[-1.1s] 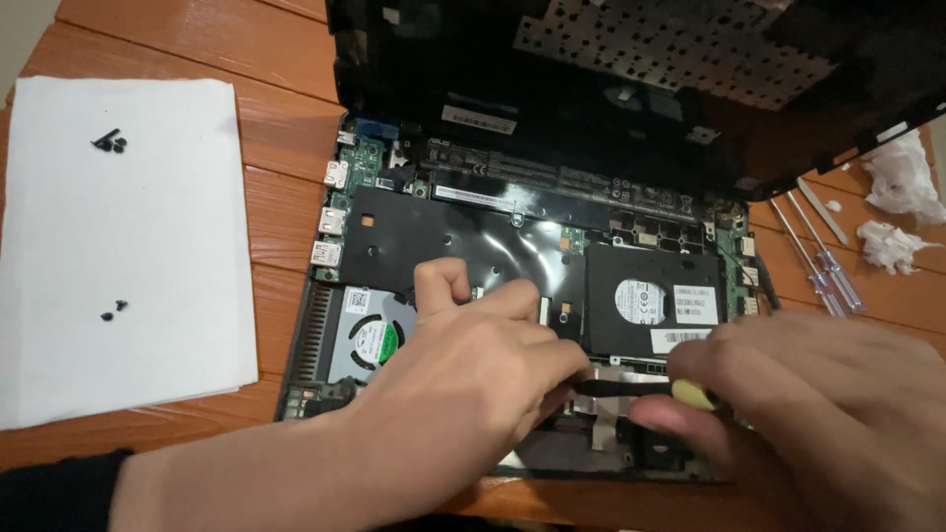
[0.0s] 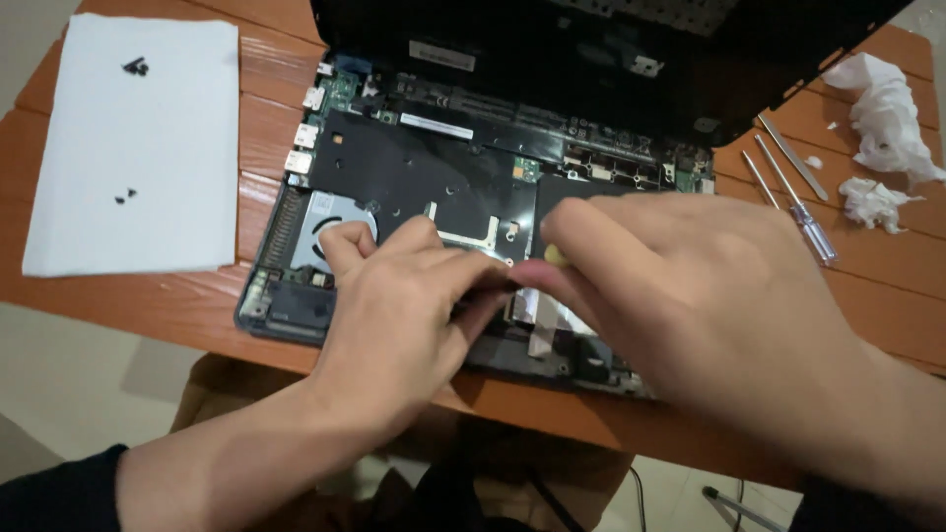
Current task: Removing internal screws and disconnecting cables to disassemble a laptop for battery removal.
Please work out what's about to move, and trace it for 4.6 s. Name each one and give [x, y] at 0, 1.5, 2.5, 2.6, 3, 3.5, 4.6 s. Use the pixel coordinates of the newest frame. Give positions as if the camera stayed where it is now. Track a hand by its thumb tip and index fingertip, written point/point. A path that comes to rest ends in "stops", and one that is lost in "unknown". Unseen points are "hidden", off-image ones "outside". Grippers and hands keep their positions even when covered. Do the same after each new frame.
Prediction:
black screwdriver with yellow cap: [551, 257] [538, 272] [563, 245] [550, 259] [556, 230] [555, 234] [579, 305]
left hand: [504, 288]/[501, 289] [400, 222]/[437, 204] [505, 300]/[524, 305] [503, 301]/[527, 306] [508, 294]/[505, 296] [508, 284]/[484, 285] [352, 274]/[362, 181]
right hand: [522, 275]/[622, 280] [513, 295]/[512, 259] [553, 285]/[564, 200] [538, 289]/[552, 225] [549, 275]/[555, 187] [539, 275]/[559, 195] [633, 319]/[633, 291]

